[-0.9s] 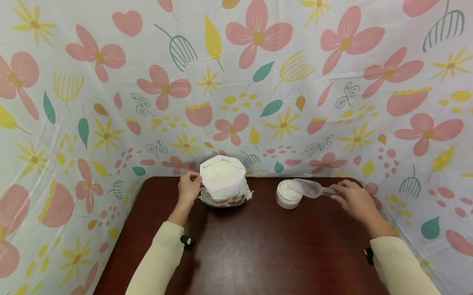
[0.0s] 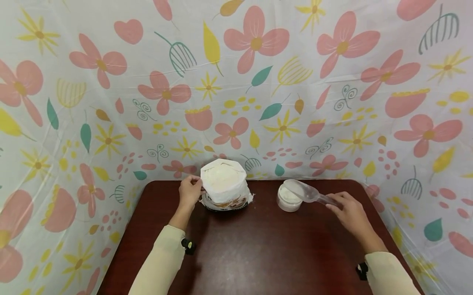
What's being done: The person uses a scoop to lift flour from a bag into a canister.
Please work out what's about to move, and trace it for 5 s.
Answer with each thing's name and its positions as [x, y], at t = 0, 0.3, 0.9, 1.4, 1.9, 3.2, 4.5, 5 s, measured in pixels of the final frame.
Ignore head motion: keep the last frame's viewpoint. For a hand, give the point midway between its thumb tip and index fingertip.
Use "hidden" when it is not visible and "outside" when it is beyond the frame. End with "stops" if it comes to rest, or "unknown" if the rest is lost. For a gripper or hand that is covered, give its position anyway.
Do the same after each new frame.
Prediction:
clear plastic scoop: [307, 193] [306, 186] [284, 169] [263, 159] [248, 162] [241, 166] [234, 172] [233, 176]
right hand: [334, 202] [332, 195] [313, 170] [291, 157] [274, 156] [255, 152] [250, 172] [248, 174]

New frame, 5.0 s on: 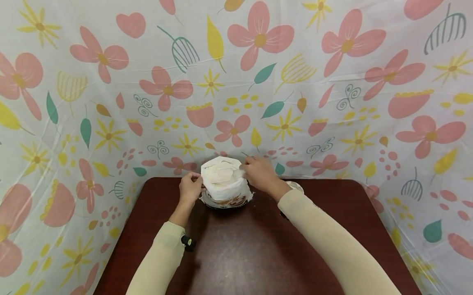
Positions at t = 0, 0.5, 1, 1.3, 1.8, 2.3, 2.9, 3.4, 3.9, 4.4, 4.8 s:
clear plastic scoop: [234, 174] [230, 175] [230, 174] [230, 173] [232, 172] [235, 171] [236, 170] [243, 169] [265, 169] [291, 174] [303, 182]
right hand: [249, 173] [246, 173] [245, 173] [249, 171] [255, 172] [259, 175] [260, 173] [269, 173] [296, 175] [321, 182] [332, 188]

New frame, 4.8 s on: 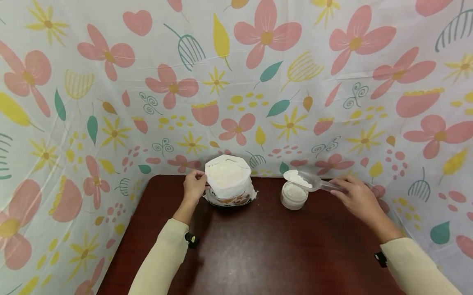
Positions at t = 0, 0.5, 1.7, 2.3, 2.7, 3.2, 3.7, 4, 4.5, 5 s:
clear plastic scoop: [307, 181] [312, 188] [308, 187] [312, 184] [315, 182] [317, 179] [316, 177] [317, 177] [318, 176] [326, 180]
right hand: [338, 188] [339, 190] [329, 180] [331, 176] [338, 173] [339, 170] [337, 167] [339, 171] [348, 181] [354, 194]

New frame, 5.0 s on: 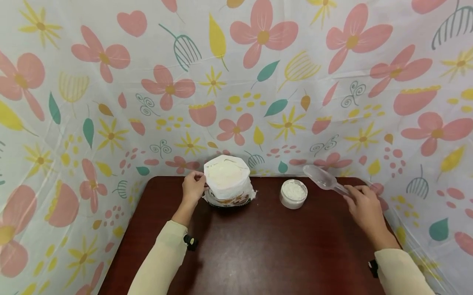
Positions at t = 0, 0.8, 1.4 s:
clear plastic scoop: [324, 179] [326, 189] [323, 192]
right hand: [353, 193] [346, 206] [342, 209]

